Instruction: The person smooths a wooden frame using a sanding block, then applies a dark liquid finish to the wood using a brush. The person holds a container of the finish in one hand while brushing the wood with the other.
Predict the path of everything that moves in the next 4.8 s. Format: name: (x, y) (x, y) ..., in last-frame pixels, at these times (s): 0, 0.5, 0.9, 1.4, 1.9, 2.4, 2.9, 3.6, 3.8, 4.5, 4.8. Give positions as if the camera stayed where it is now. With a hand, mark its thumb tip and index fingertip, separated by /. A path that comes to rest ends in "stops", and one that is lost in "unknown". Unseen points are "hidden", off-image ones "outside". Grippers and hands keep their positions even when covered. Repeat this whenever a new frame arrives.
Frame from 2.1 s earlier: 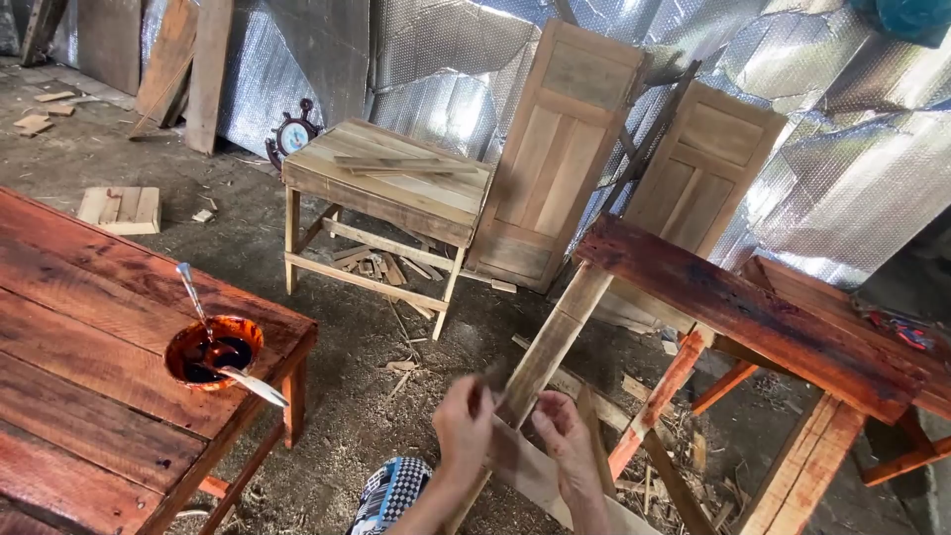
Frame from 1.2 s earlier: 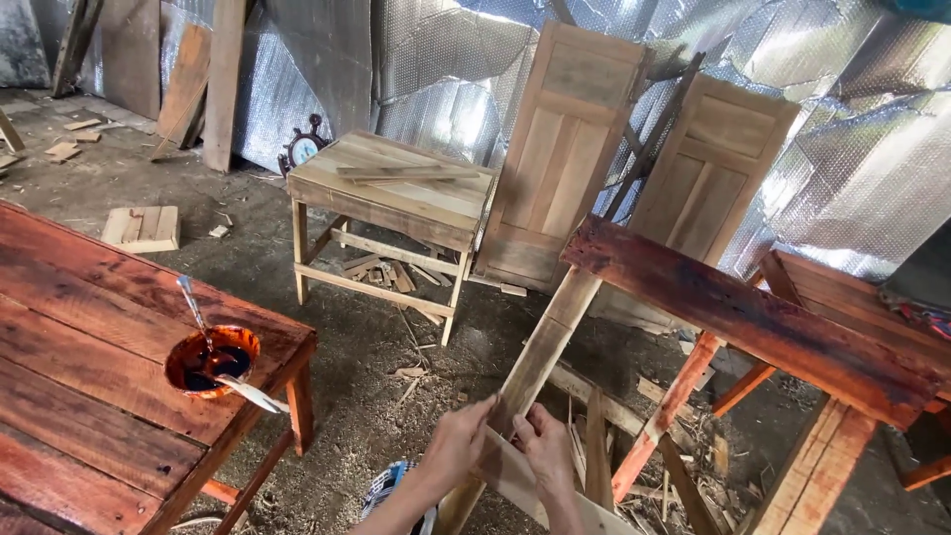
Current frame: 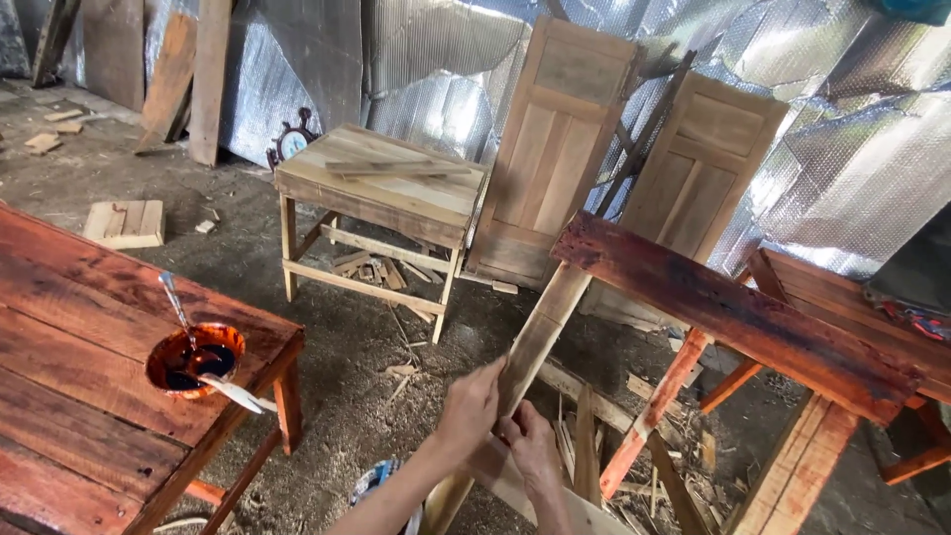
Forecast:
folded dark brown sandpaper: (502, 364) (498, 374) (510, 352) (504, 363) (505, 369) (513, 354) (511, 355) (484, 411) (508, 360) (488, 408) (486, 406)
left hand: (493, 381)/(504, 358) (486, 388)/(501, 369) (499, 375)/(510, 354) (496, 382)/(505, 359) (497, 388)/(507, 366) (501, 372)/(512, 352) (503, 372)/(510, 354) (471, 429)/(485, 409) (499, 378)/(510, 358) (480, 425)/(487, 407) (480, 423)/(484, 408)

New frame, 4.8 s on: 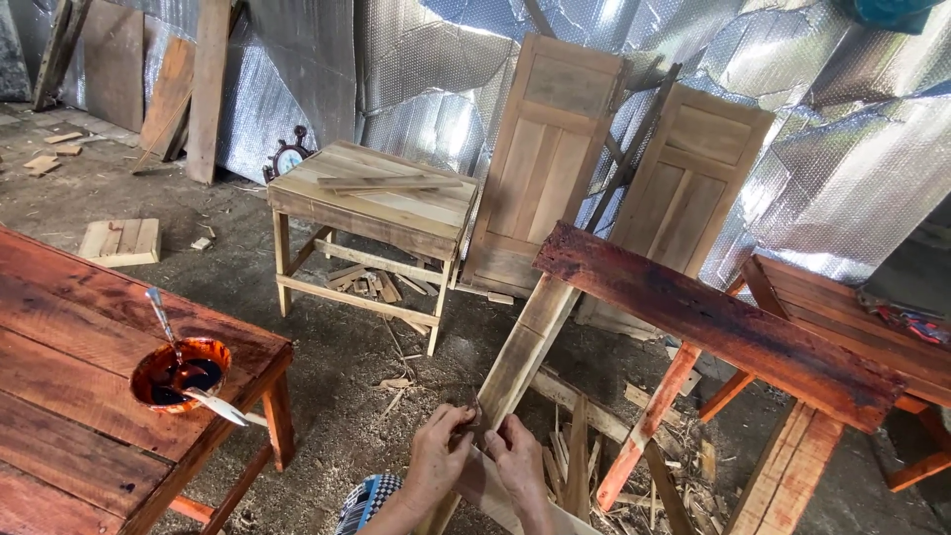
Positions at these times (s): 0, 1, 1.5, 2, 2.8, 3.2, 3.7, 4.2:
folded dark brown sandpaper: (474, 416) (501, 345) (470, 414) (475, 410) (475, 409) (475, 409) (501, 359) (492, 367)
left hand: (468, 434)/(472, 418) (504, 365)/(505, 337) (467, 442)/(466, 406) (472, 442)/(469, 406) (469, 440)/(469, 405) (471, 438)/(470, 405) (496, 386)/(499, 359) (489, 391)/(493, 364)
right hand: (489, 433)/(486, 421) (489, 430)/(487, 426) (489, 435)/(488, 428) (545, 353)/(550, 346) (562, 356)/(558, 348) (551, 352)/(550, 346) (513, 425)/(508, 418) (519, 423)/(512, 421)

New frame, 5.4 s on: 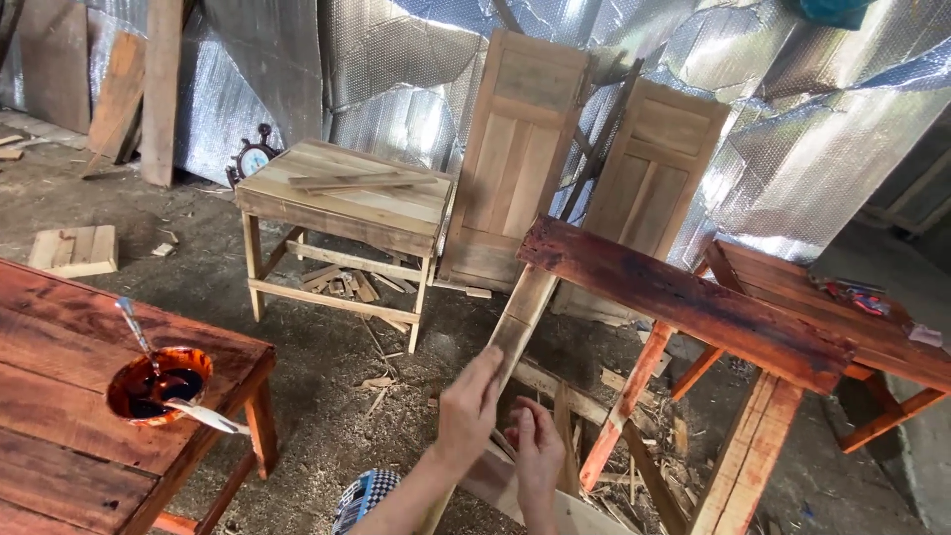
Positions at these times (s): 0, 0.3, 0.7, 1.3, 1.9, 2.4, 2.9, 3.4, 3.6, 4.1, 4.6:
folded dark brown sandpaper: (512, 394) (523, 405) (535, 392) (482, 406) hidden hidden hidden hidden hidden hidden hidden
left hand: (495, 376)/(500, 352) (517, 418)/(523, 409) (473, 397)/(477, 408) (473, 398)/(473, 415) (469, 397)/(470, 418) (468, 397)/(468, 416) (468, 396)/(472, 418) (472, 393)/(471, 415) (471, 393)/(472, 414) (469, 398)/(469, 417) (466, 402)/(471, 421)
right hand: (524, 413)/(518, 400) (526, 422)/(529, 404) (524, 390)/(530, 387) (476, 422)/(493, 400) (497, 395)/(509, 379) (474, 423)/(497, 400) (494, 399)/(508, 380) (482, 414)/(503, 390) (501, 393)/(515, 373) (479, 428)/(496, 406) (496, 391)/(508, 374)

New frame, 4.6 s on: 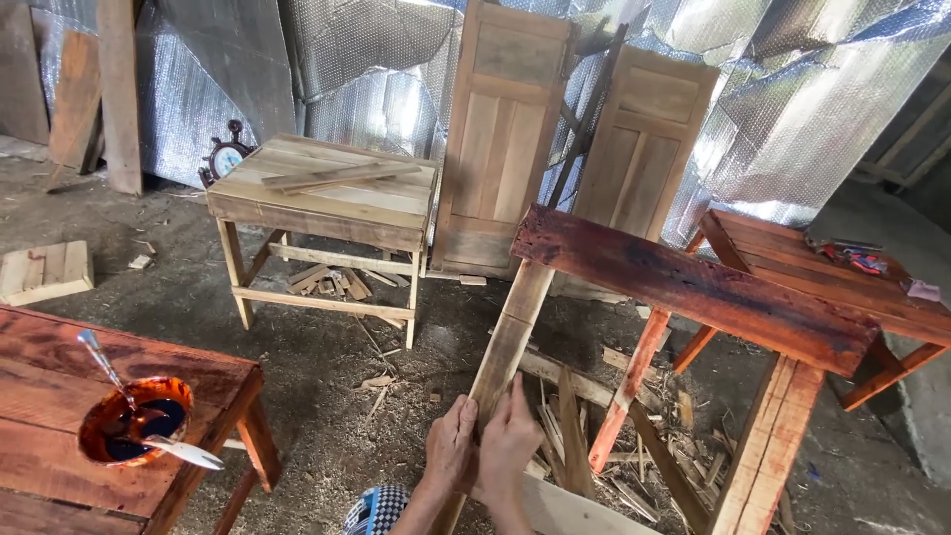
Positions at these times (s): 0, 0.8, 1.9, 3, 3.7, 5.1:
folded dark brown sandpaper: hidden (542, 429) (574, 459) (577, 466) (572, 481) (528, 339)
left hand: (471, 408)/(477, 425) (524, 425)/(525, 419) (547, 446)/(551, 423) (569, 466)/(581, 452) (546, 468)/(556, 461) (486, 371)/(487, 390)
right hand: (502, 396)/(513, 377) (553, 443)/(576, 411) (612, 458)/(589, 447) (586, 483)/(601, 452) (585, 498)/(596, 463) (541, 323)/(521, 318)

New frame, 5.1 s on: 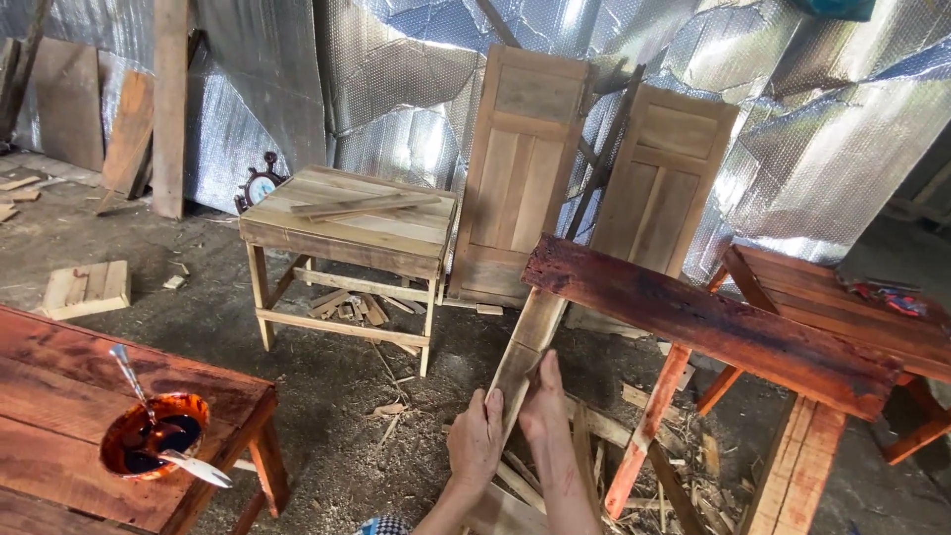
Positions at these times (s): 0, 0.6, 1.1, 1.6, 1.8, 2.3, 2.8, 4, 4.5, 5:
folded dark brown sandpaper: (536, 367) (549, 343) hidden hidden hidden hidden hidden (518, 401) hidden hidden
right hand: (550, 351)/(530, 346) (556, 328)/(533, 325) (564, 301)/(552, 305) (552, 318)/(534, 320) (556, 308)/(553, 312) (554, 324)/(534, 339) (538, 378)/(507, 376) (528, 383)/(511, 386) (552, 349)/(522, 345) (535, 371)/(507, 374)

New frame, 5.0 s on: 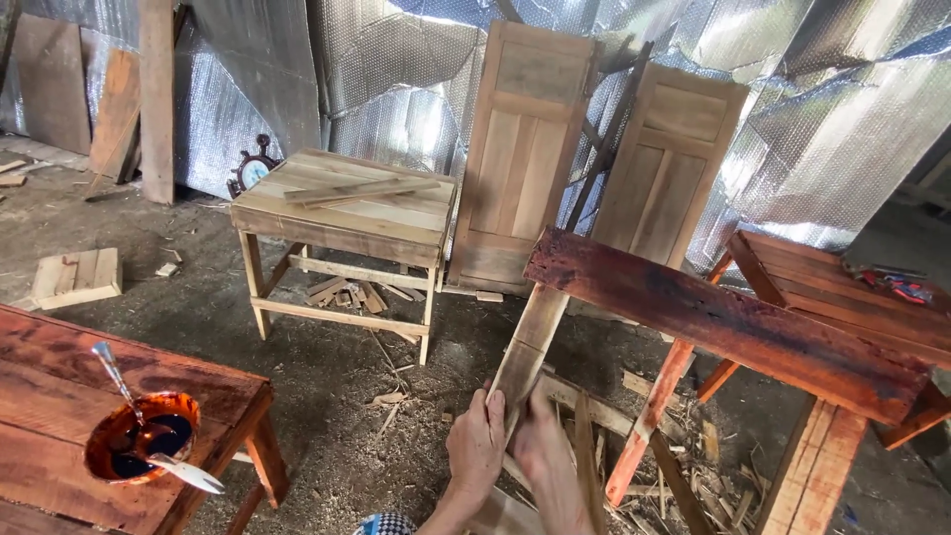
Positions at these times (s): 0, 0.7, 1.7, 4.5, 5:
folded dark brown sandpaper: hidden hidden (559, 453) (587, 532) (588, 526)
left hand: (496, 400)/(498, 410) (495, 397)/(499, 418) (498, 378)/(490, 393) (581, 528)/(570, 529) (581, 526)/(570, 525)
right hand: (536, 374)/(507, 376) (550, 356)/(511, 353) (547, 444)/(553, 433) unknown

